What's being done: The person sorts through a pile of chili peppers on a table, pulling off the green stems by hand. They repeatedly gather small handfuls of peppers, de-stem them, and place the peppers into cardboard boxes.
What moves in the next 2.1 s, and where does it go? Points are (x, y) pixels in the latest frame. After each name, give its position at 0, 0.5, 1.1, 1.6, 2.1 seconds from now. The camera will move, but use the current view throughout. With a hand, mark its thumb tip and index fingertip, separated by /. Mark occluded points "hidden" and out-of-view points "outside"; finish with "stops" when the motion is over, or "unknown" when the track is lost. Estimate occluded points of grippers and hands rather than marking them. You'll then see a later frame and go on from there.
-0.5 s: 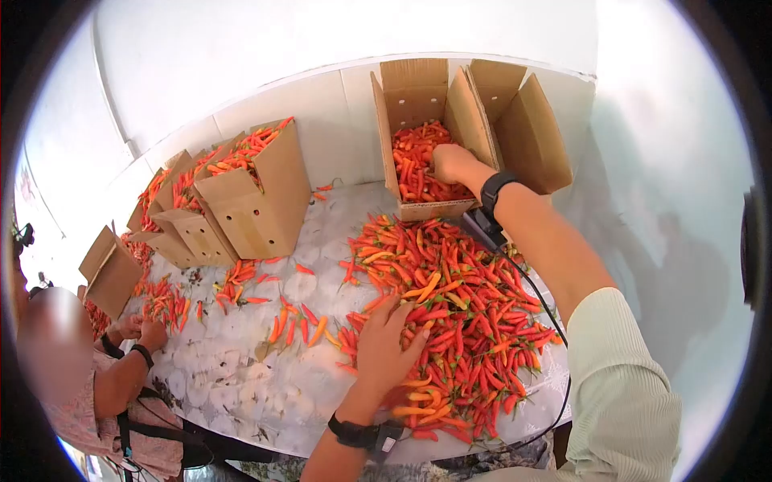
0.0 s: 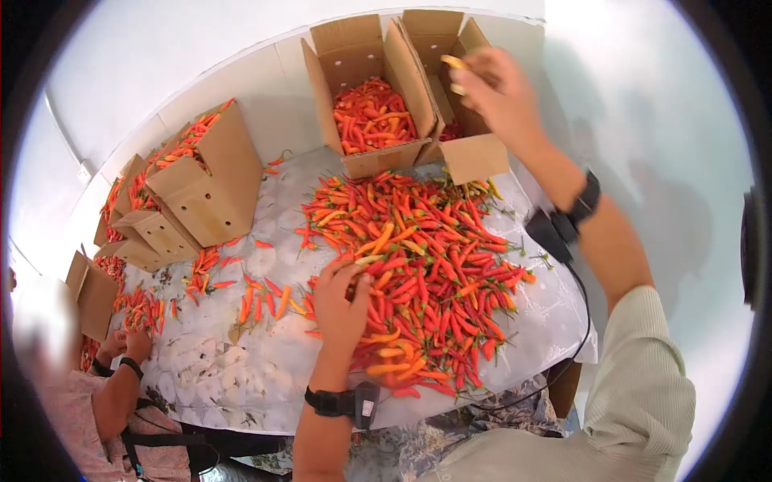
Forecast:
small yellow chili pepper: (454, 61) (488, 191) hidden hidden hidden
pale yellow-green chili pepper: (369, 259) (369, 259) (369, 260) (405, 273) (421, 280)
left hand: (368, 279)/(360, 268) (338, 273)/(333, 270) (360, 266)/(349, 257) (401, 278)/(393, 269) (418, 287)/(412, 274)
right hand: (457, 72)/(466, 68) (501, 185)/(496, 187) (460, 250)/(462, 242) (443, 275)/(441, 255) (432, 292)/(429, 277)

